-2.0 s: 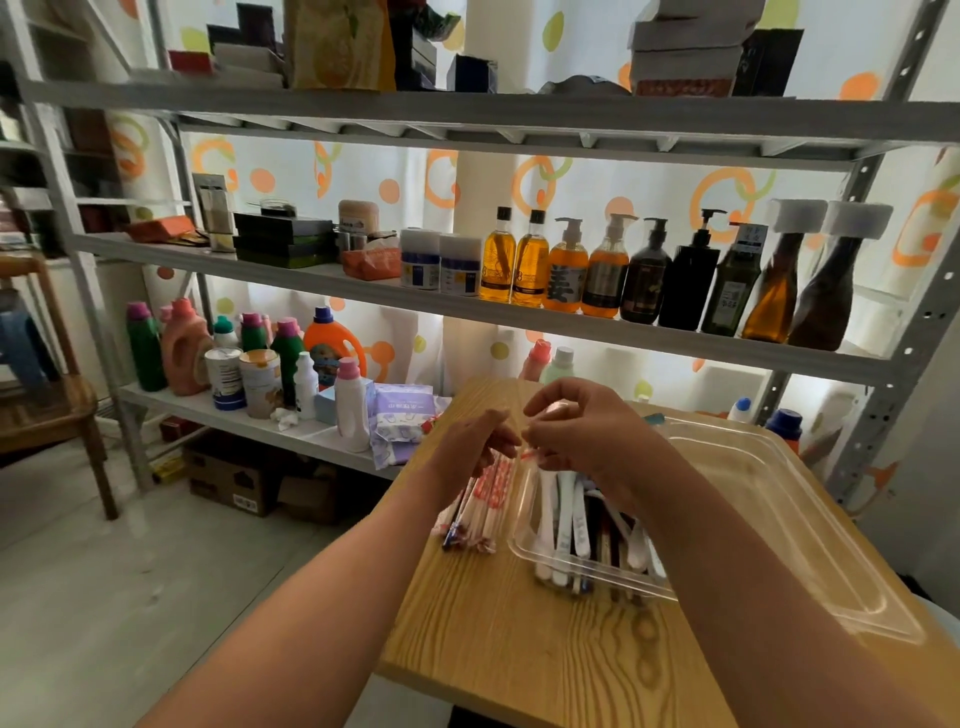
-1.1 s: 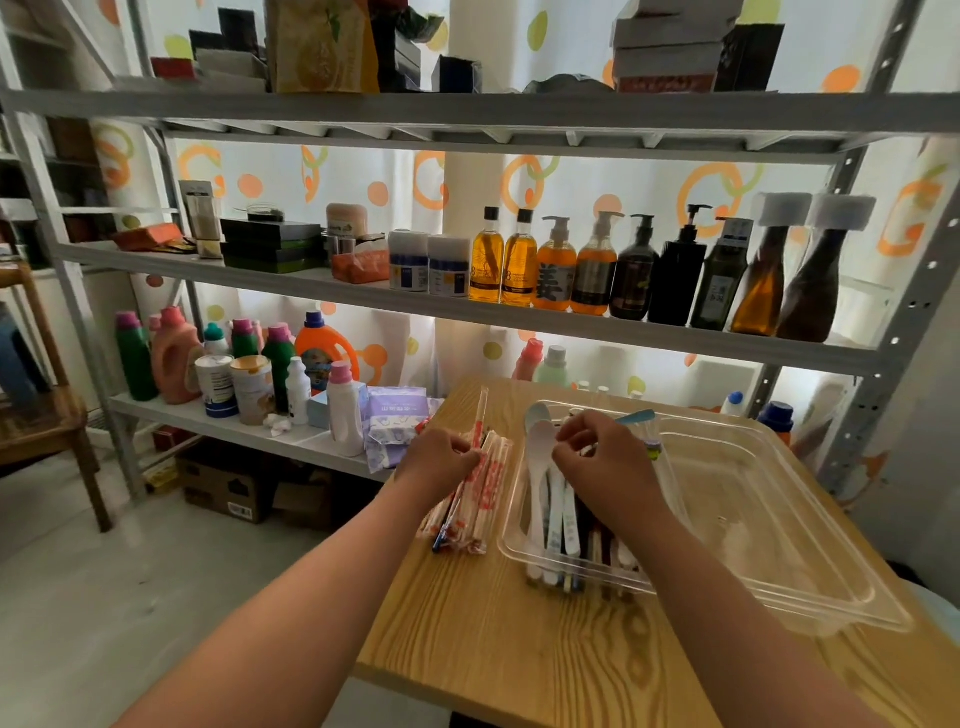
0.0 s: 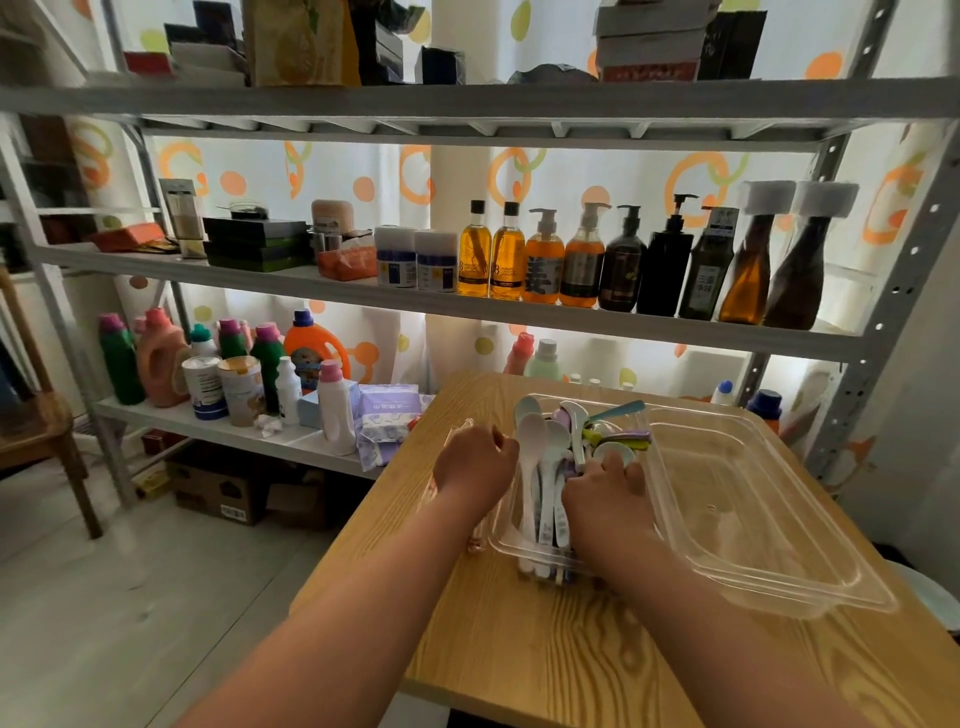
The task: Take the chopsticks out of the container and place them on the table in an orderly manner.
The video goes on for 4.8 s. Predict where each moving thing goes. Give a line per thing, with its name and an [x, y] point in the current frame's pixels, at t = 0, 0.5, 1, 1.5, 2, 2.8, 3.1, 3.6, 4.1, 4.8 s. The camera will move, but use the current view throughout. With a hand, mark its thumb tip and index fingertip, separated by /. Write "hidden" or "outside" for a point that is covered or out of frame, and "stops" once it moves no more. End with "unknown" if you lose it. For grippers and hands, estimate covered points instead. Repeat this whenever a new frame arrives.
red-printed wrapped chopsticks: hidden hidden hidden hidden hidden [589, 452] [542, 498] [539, 514] [583, 408] [523, 407]
left hand: [507, 432]/[499, 440] [541, 445]/[521, 427] [543, 447]/[519, 429] [545, 446]/[520, 425] [541, 446]/[517, 420] [534, 439]/[525, 440] [533, 441]/[528, 446] [533, 444]/[528, 453] [551, 429]/[558, 439] [526, 409]/[530, 423]
right hand: [574, 506]/[570, 472] [565, 499]/[566, 454] [567, 528]/[563, 456] [558, 513]/[568, 451] [575, 480]/[585, 443] [578, 415]/[586, 408] [560, 477]/[561, 456] [560, 498]/[546, 493] [573, 433]/[564, 419] [573, 430]/[562, 420]

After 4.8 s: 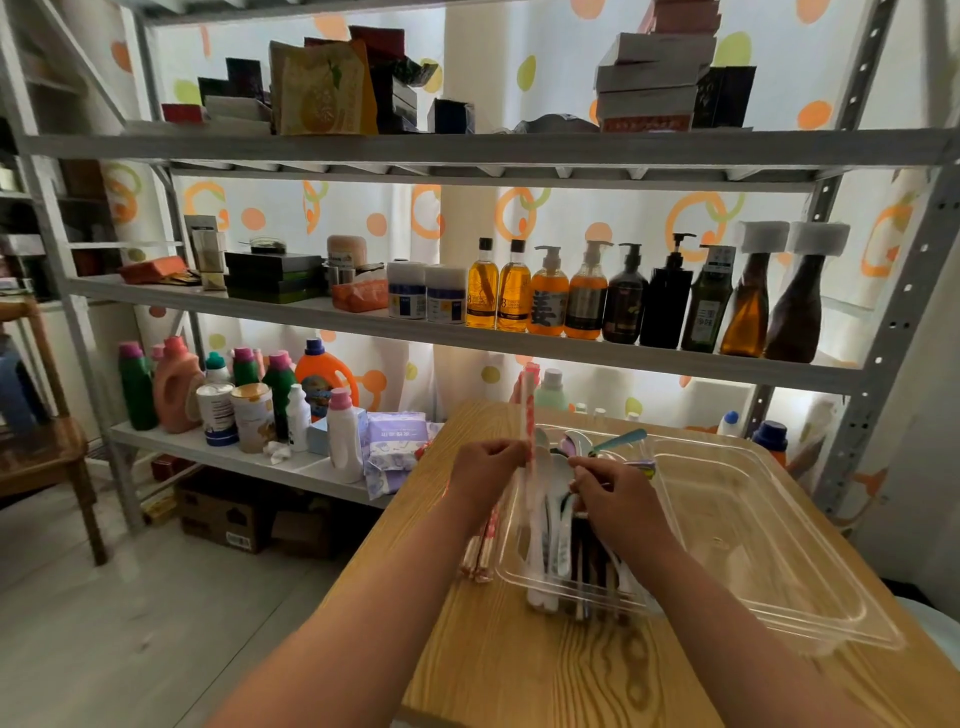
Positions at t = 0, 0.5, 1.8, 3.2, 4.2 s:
red-printed wrapped chopsticks: [530, 438] [467, 492] hidden hidden hidden
left hand: [532, 441]/[536, 454] [472, 489]/[459, 506] [539, 484]/[521, 475] stops
right hand: [578, 461]/[567, 451] [571, 470]/[561, 454] [588, 533]/[587, 496] [590, 560]/[590, 503] [586, 534]/[604, 489]

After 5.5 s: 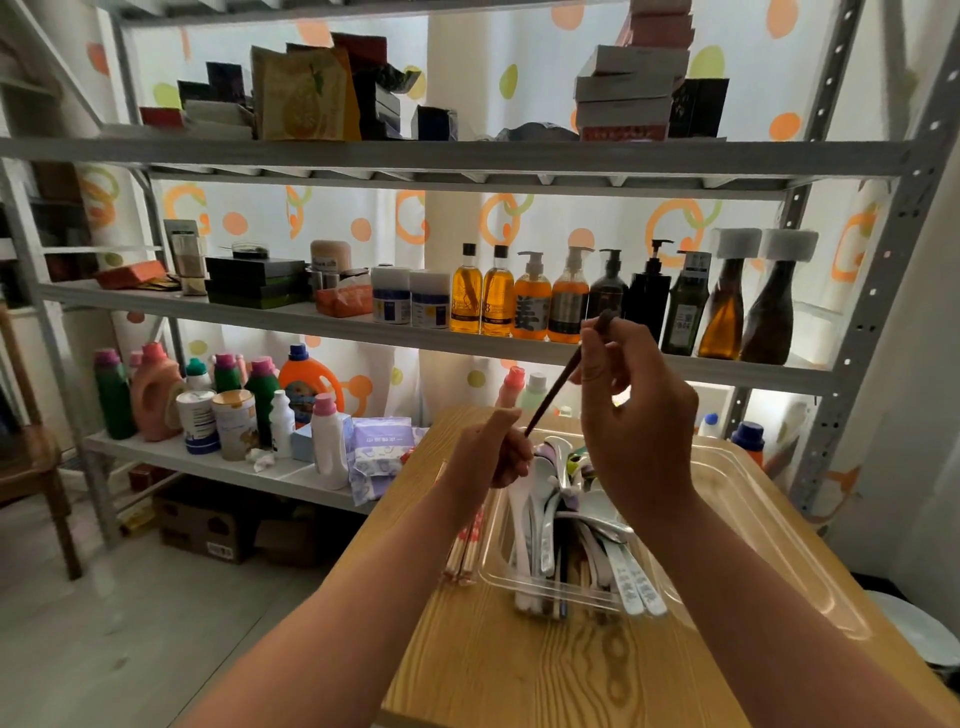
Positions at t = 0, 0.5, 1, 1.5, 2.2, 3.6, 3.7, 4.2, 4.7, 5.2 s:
dark brown chopstick: [558, 386] [494, 430] [465, 480] [479, 497] [482, 503] hidden hidden hidden hidden hidden
left hand: [517, 409]/[529, 455] [501, 419]/[513, 440] [477, 481]/[460, 490] [482, 497]/[462, 498] [465, 499]/[461, 499] [511, 478]/[478, 466] [510, 479]/[479, 465] [508, 481]/[478, 457] [510, 480]/[482, 453] [509, 479]/[487, 462]
right hand: [587, 336]/[583, 330] [486, 482]/[489, 466] [533, 459]/[534, 460] [551, 476]/[551, 475] [555, 513]/[559, 510] [555, 548]/[555, 501] [550, 551]/[553, 504] [564, 547]/[561, 507] [552, 549]/[558, 493] [550, 522]/[563, 482]

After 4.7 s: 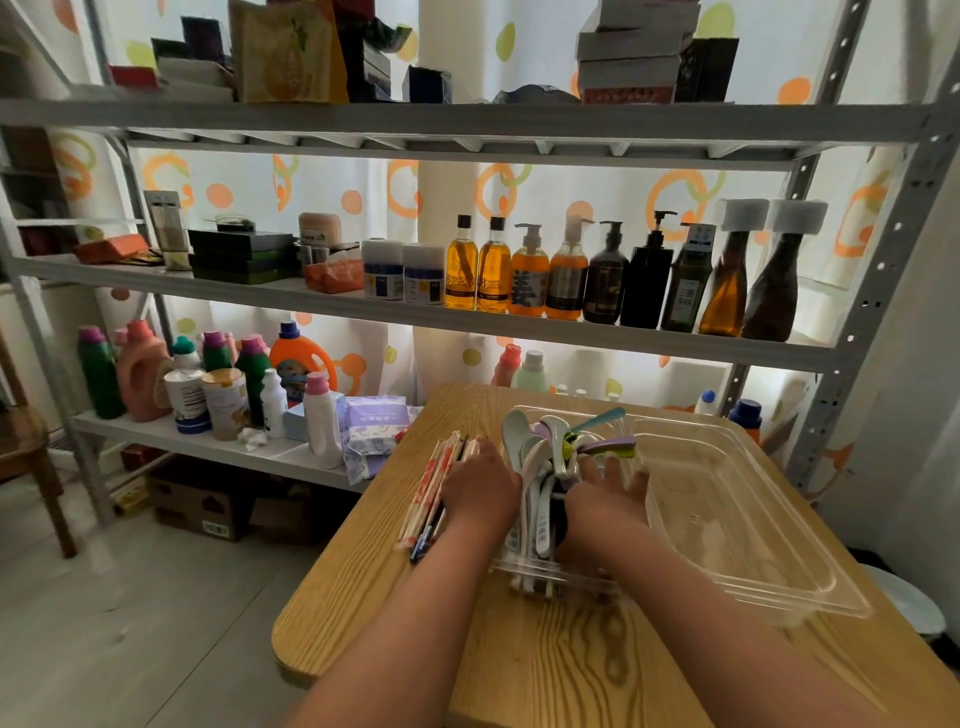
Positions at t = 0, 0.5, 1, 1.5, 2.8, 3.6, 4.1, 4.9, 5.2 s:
red-printed wrapped chopsticks: hidden hidden [572, 447] [560, 399] [421, 461] [423, 477] [420, 488] stops
left hand: [507, 460]/[477, 432] [506, 459]/[483, 441] [510, 461]/[483, 437] [492, 412]/[492, 444] [413, 469]/[400, 476] [434, 452]/[420, 458] [516, 447]/[504, 451] [521, 458]/[504, 453] [521, 460]/[503, 451]
right hand: [550, 529]/[556, 473] [548, 503]/[561, 462] [571, 386]/[577, 392] [572, 354]/[564, 348] [528, 456]/[512, 431] [546, 483]/[545, 486] [554, 498]/[554, 482] [541, 534]/[553, 493] [543, 536]/[550, 479]

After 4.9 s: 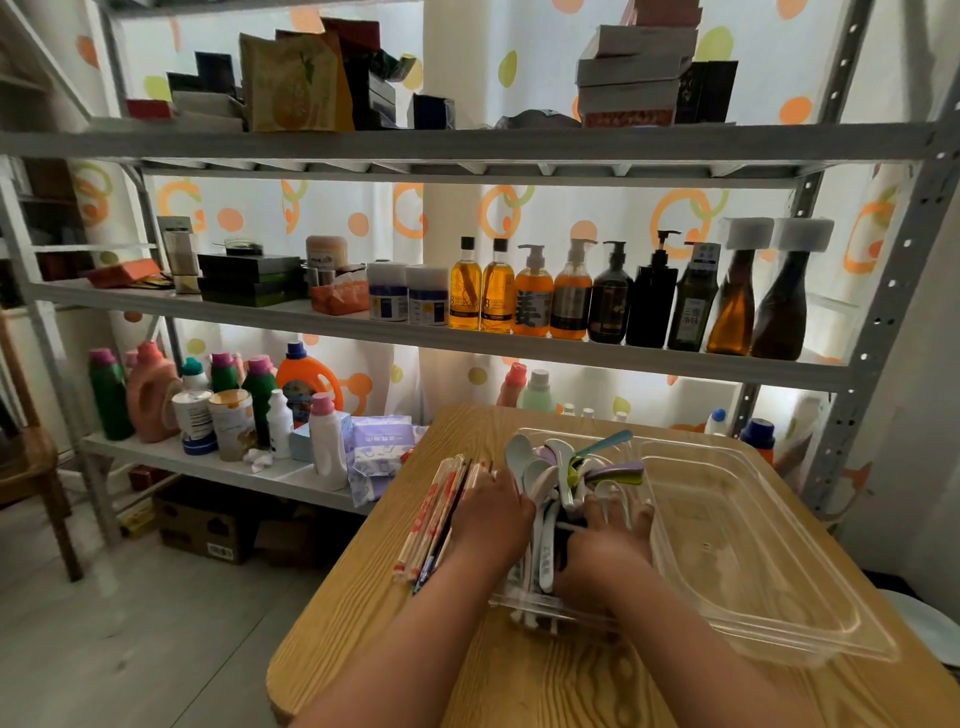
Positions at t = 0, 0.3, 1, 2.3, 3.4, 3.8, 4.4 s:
light wooden chopsticks: hidden hidden hidden hidden [576, 399] [511, 437] [462, 511]
left hand: [525, 484]/[508, 478] [525, 486]/[507, 477] [528, 489]/[506, 479] [537, 475]/[506, 468] [524, 441]/[531, 478] [524, 389]/[530, 432] [477, 502]/[457, 506]
right hand: [546, 565]/[558, 520] [548, 567]/[556, 506] [552, 551]/[560, 503] [571, 540]/[583, 495] [569, 345]/[572, 344] [508, 441]/[501, 429] [547, 461]/[540, 448]

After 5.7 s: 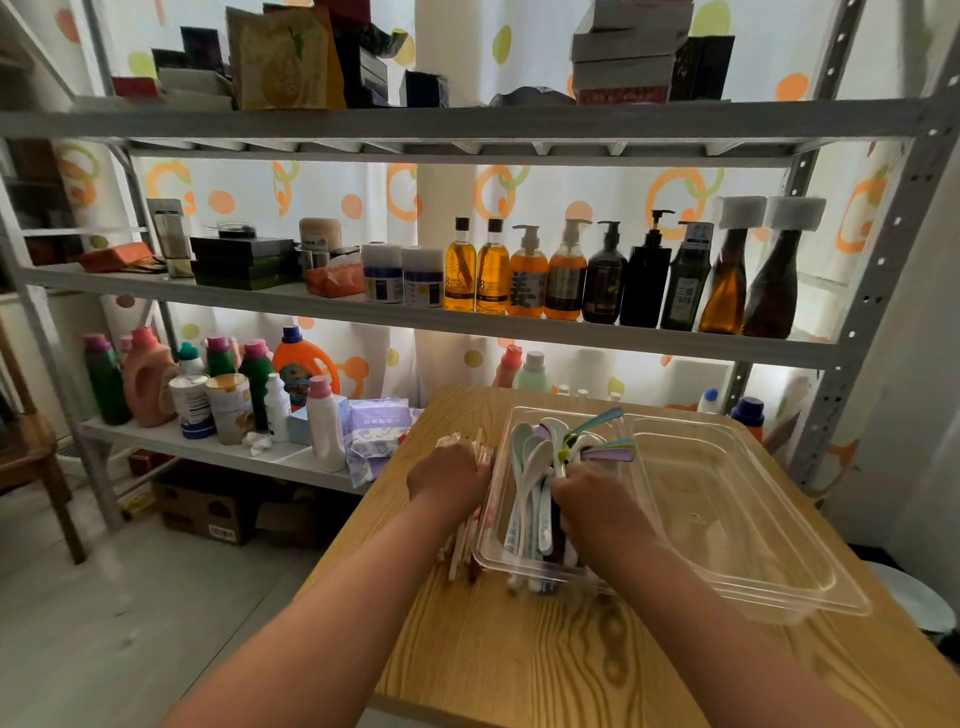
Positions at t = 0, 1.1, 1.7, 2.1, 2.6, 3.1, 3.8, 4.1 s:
dark brown chopstick: hidden hidden hidden hidden [590, 431] [518, 412] [458, 467] [461, 486]
left hand: [487, 455]/[469, 457] [512, 462]/[498, 457] [513, 459]/[499, 460] [513, 456]/[500, 457] [517, 432]/[510, 464] [535, 375]/[537, 410] [469, 465]/[448, 475] [471, 484]/[450, 455]
right hand: [563, 512]/[552, 491] [539, 526]/[546, 520] [551, 519]/[558, 510] [584, 483]/[587, 498] [597, 384]/[598, 383] [522, 414]/[511, 392] [537, 461]/[513, 446] [547, 477]/[524, 468]

